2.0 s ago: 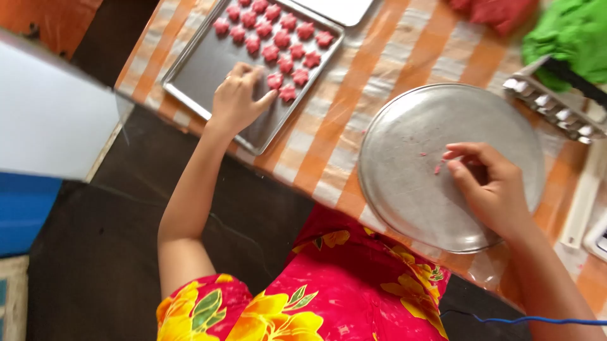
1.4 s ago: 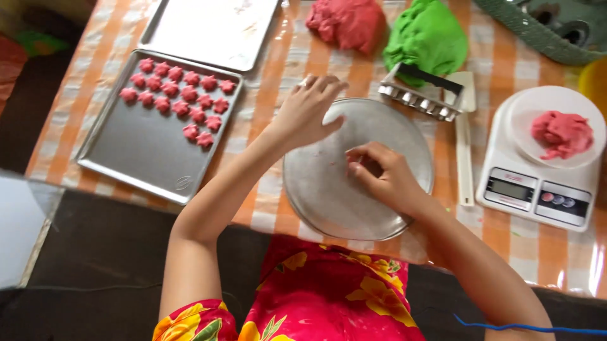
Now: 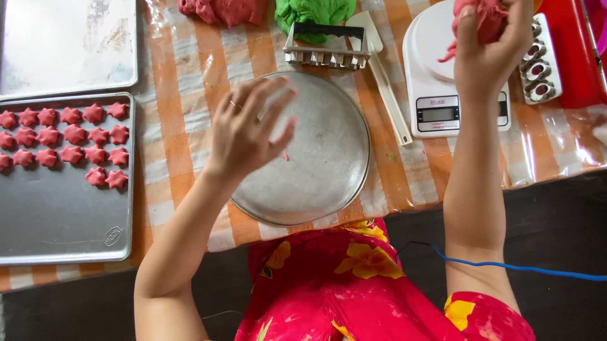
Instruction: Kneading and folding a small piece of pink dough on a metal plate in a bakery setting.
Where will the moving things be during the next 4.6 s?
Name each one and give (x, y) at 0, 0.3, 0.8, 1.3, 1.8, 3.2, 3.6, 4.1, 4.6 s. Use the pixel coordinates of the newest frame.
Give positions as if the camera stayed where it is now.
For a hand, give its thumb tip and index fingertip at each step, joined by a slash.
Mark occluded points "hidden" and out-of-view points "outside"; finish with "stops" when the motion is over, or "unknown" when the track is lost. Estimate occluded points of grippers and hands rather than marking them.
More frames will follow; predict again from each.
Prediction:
small lump of pink dough: (479, 19) (300, 152) (193, 160) (186, 130) (199, 127) (194, 126) (193, 126) (230, 147) (368, 140)
left hand: (296, 112)/(293, 89) (335, 173)/(341, 147) (175, 113)/(207, 138) (171, 111)/(189, 104) (194, 108)/(202, 102) (193, 109)/(189, 105) (193, 109)/(188, 106) (240, 151)/(219, 137) (268, 178)/(261, 173)
right hand: (471, 2)/outside (327, 128)/(297, 153) (472, 110)/(480, 100) (477, 121)/(473, 108) (473, 118)/(468, 111) (490, 119)/(489, 111) (484, 118)/(478, 114) (321, 183)/(336, 144) (349, 150)/(368, 110)

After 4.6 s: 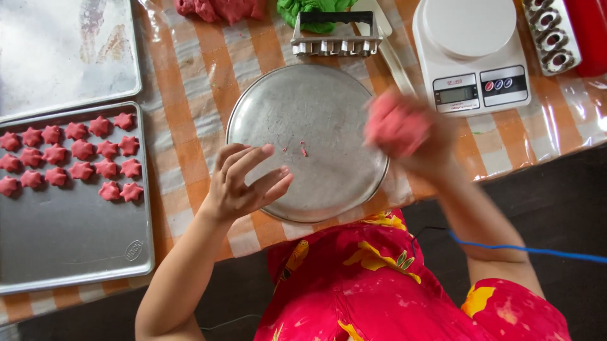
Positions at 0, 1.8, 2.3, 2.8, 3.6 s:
small lump of pink dough: (396, 125) (479, 19) stops
white plastic spatula: (390, 55) (390, 55) (390, 55) (390, 55) (396, 25)
left hand: (292, 175)/(287, 170) (274, 156)/(276, 158) (272, 154)/(274, 155) (268, 147)/(268, 145) (237, 12)/outside

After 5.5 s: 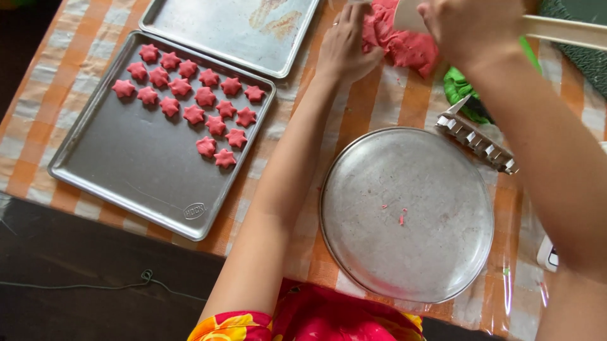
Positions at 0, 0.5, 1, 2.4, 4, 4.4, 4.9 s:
white plastic spatula: (512, 25) (498, 25) hidden (348, 1) hidden (507, 114) (495, 117)
cut chunk of pink dough: hidden hidden hidden (348, 26) (337, 24) (333, 7) outside
left hand: (375, 49)/(371, 14) (381, 40)/(373, 25) (369, 42)/(363, 32) (352, 30)/(356, 29) (330, 22)/(333, 8) (333, 12)/outside outside/(313, 1)
right hand: (424, 12)/(454, 33) (406, 2)/(423, 21) (403, 23)/(398, 31) (398, 5)/(395, 17) (405, 60)/(394, 47) (474, 94)/(489, 98) (478, 107)/(477, 76)

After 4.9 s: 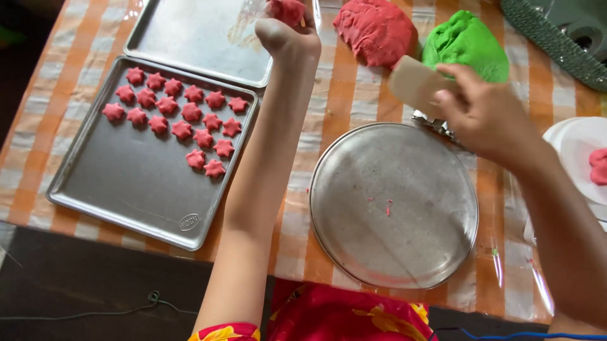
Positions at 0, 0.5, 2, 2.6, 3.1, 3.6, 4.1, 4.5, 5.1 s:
white plastic spatula: (465, 107) (422, 134) stops
cut chunk of pink dough: (286, 9) (422, 22) outside (601, 163) stops
left hand: (282, 14)/(279, 15) (420, 16)/outside (424, 314)/(468, 233) (409, 336)/(439, 251) (396, 289)/(410, 233) (384, 240)/(409, 228) (414, 166)/(421, 109) (444, 127)/(456, 88) (584, 138)/(597, 151)
right hand: (441, 98)/(438, 70) (448, 134)/(477, 89) outside (586, 140)/(604, 150) unknown

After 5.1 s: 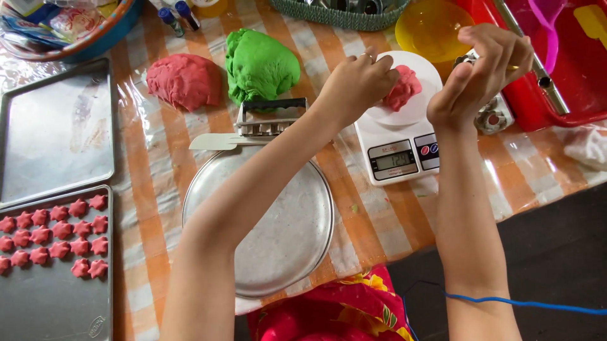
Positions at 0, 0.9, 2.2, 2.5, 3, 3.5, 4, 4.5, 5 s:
small lump of pink dough: (394, 90) (373, 81) stops
cut chunk of pink dough: (408, 83) (387, 85) (389, 92) (392, 82) stops
tiny pinch of pink dough: hidden hidden (257, 119) (125, 85) (159, 84) hidden hidden hidden hidden
left hand: (366, 77)/(375, 83) (369, 88)/(369, 71) (264, 131)/(268, 118) (136, 86)/(129, 82) (165, 102)/(167, 86) (173, 92)/(155, 80) (158, 91)/(144, 69) (119, 64)/(117, 67) (393, 110)/(365, 69)
right hand: (470, 67)/(460, 43) (372, 84)/(369, 68) (363, 94)/(361, 71) (360, 91)/(359, 64) (367, 82)/(383, 36) (388, 66)/(406, 28) (461, 40)/(481, 11) (497, 45)/(532, 31) (468, 55)/(459, 35)

